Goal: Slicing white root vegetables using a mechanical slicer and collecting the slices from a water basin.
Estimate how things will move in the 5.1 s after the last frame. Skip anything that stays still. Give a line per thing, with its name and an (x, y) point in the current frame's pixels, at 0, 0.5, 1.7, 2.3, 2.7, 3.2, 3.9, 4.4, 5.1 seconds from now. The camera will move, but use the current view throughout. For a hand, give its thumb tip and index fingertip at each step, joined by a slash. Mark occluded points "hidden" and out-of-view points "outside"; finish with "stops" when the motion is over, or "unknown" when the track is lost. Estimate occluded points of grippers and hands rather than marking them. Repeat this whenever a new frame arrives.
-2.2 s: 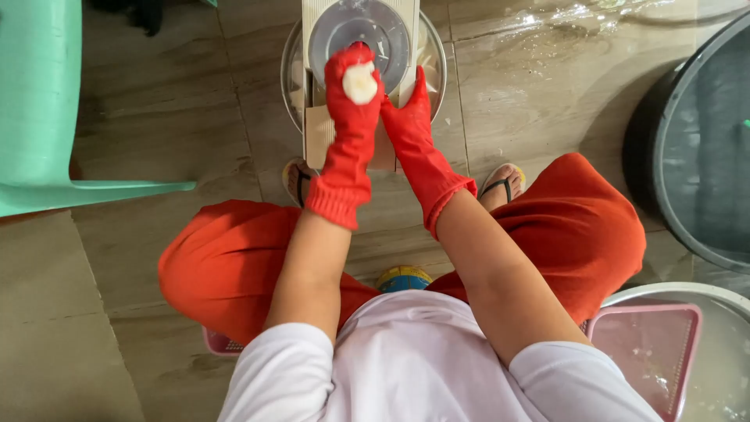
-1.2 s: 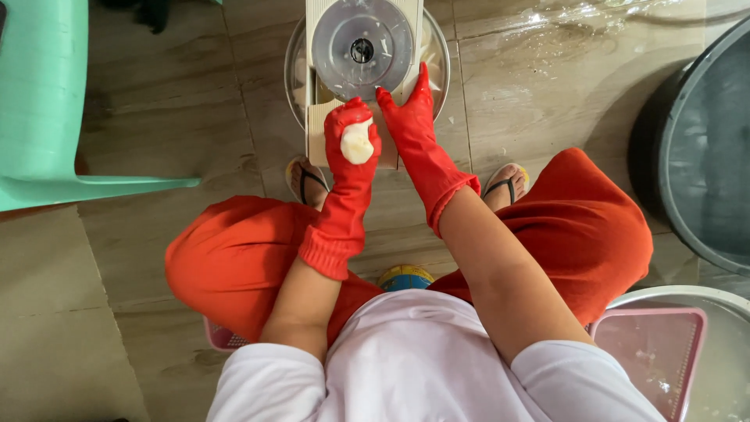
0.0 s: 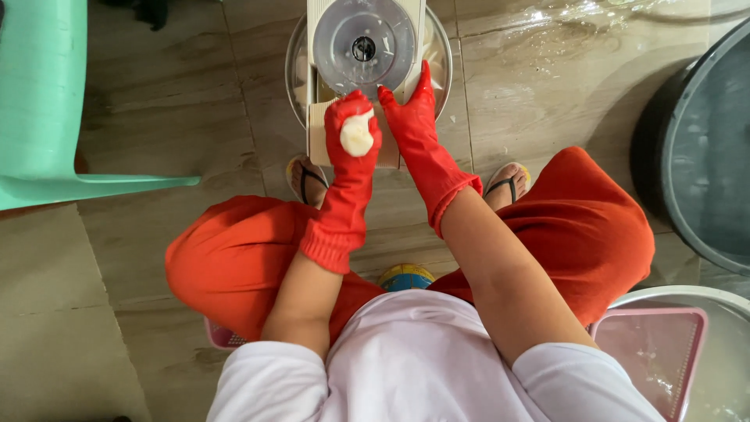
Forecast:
peeled white root vegetable: (356, 135) (355, 143) (357, 149) (356, 144) (358, 73) (359, 64) (355, 69) (359, 58) (356, 61)
left hand: (369, 118)/(366, 106) (368, 123)/(363, 116) (370, 131)/(365, 121) (369, 120)/(365, 116) (377, 63)/(364, 46) (377, 53)/(366, 37) (373, 58)/(364, 42) (376, 50)/(366, 34) (385, 54)/(357, 37)

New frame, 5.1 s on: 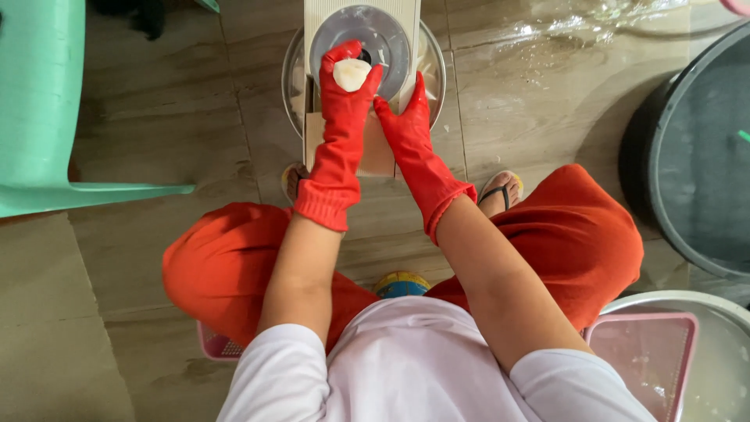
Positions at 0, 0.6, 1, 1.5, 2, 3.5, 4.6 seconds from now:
peeled white root vegetable: (350, 74) (348, 154) (352, 85) (349, 69) (349, 88) (345, 150) (345, 144)
left hand: (379, 67)/(352, 50) (363, 136)/(360, 133) (370, 76)/(364, 67) (367, 64)/(363, 53) (369, 73)/(361, 66) (362, 129)/(359, 130) (362, 127)/(358, 123)

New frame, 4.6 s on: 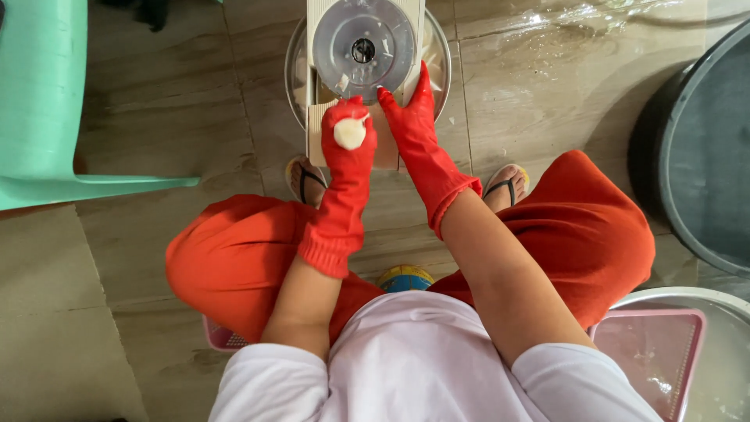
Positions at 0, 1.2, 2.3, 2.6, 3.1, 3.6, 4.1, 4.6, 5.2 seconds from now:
peeled white root vegetable: (349, 134) (347, 138) (347, 135) (349, 63) (348, 84) (348, 109) (347, 129) stops
left hand: (366, 116)/(362, 112) (362, 116)/(359, 117) (362, 113)/(358, 114) (372, 57)/(363, 47) (368, 70)/(355, 62) (367, 94)/(358, 88) (365, 111)/(360, 108) stops

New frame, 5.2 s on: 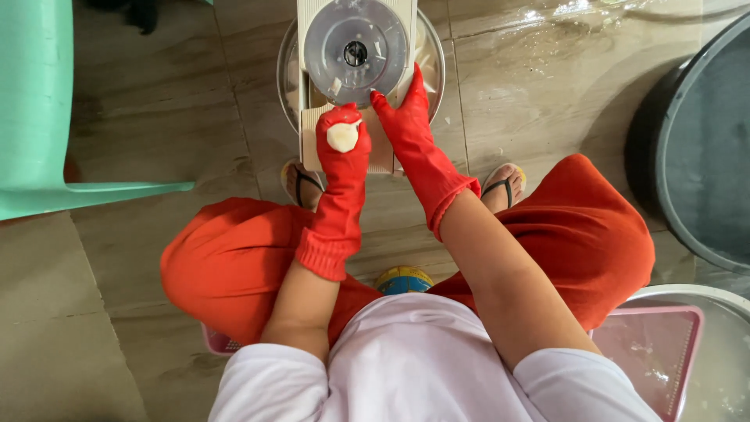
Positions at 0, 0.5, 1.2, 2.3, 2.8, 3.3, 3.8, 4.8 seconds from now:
peeled white root vegetable: (342, 137) (342, 135) (342, 116) (303, 97) (246, 164) (345, 98) (327, 95) (313, 114)
cream slicer with round blade: (356, 70) (356, 70) (356, 70) (354, 85) (302, 110) (277, 105) (281, 107) (284, 92)
left hand: (359, 118)/(353, 115) (360, 117)/(354, 114) (361, 101)/(354, 94) (300, 78)/(289, 61) (231, 142)/(237, 149) (362, 105)/(340, 73) (337, 102)/(312, 82) (358, 97)/(348, 104)
right hand: (373, 91)/(415, 61) (372, 90)/(415, 62) (372, 90)/(417, 62) (372, 171)/(421, 121) (361, 126)/(402, 73) (333, 67)/(380, 16) (340, 62)/(363, 26) (342, 66)/(382, 4)

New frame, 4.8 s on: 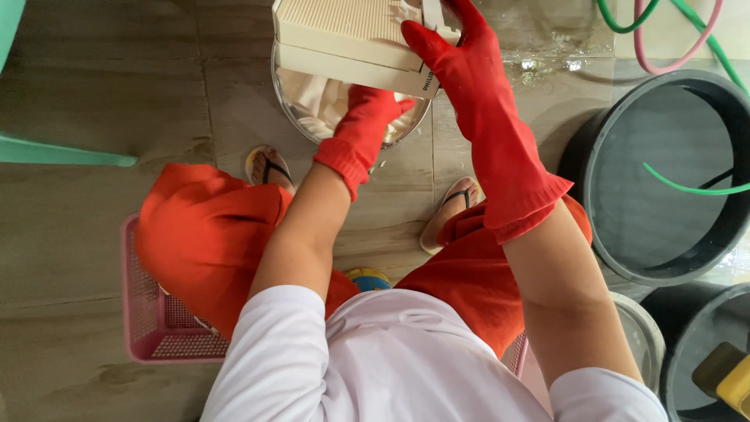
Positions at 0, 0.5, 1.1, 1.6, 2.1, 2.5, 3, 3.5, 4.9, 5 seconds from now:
peeled white root vegetable: (309, 94) (309, 94) (309, 94) (309, 94) (326, 85) (307, 69) (275, 41) hidden (348, 112) (343, 101)
cream slicer with round blade: (361, 35) (362, 30) (366, 28) (369, 14) (370, 30) (364, 45) (353, 51) (358, 56) (368, 81) (366, 80)
left hand: (366, 79)/(355, 84) (380, 81)/(362, 83) (389, 97)/(372, 93) (375, 81)/(353, 70) (339, 83)/(307, 80) (346, 85)/(326, 88) (325, 70)/(313, 75) (297, 59)/(299, 60) (347, 117)/(347, 85) (352, 109)/(340, 85)
right hand: (408, 27)/outside (411, 23)/outside (416, 17)/outside (422, 7)/outside (417, 22)/outside (412, 44)/(448, 4) (394, 98)/(430, 55) (388, 106)/(433, 69) (360, 179)/(396, 111) (357, 181)/(388, 111)

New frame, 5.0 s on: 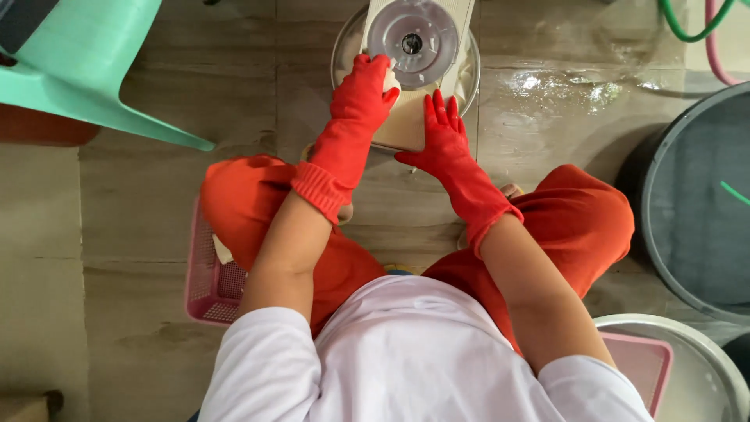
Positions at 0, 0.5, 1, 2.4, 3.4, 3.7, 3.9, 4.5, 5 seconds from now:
peeled white root vegetable: (388, 80) (390, 82) (396, 92) (411, 38) (411, 36) (399, 91) (410, 46) (415, 32) (411, 46)
left hand: (396, 90)/(387, 69) (401, 88)/(388, 52) (408, 93)/(402, 76) (418, 56)/(416, 33) (419, 54)/(413, 32) (404, 105)/(403, 88) (420, 61)/(411, 38) (423, 51)/(420, 30) (422, 61)/(413, 39)
right hand: (396, 159)/(429, 96) (397, 163)/(415, 85) (414, 166)/(423, 88) (407, 164)/(420, 84) stops

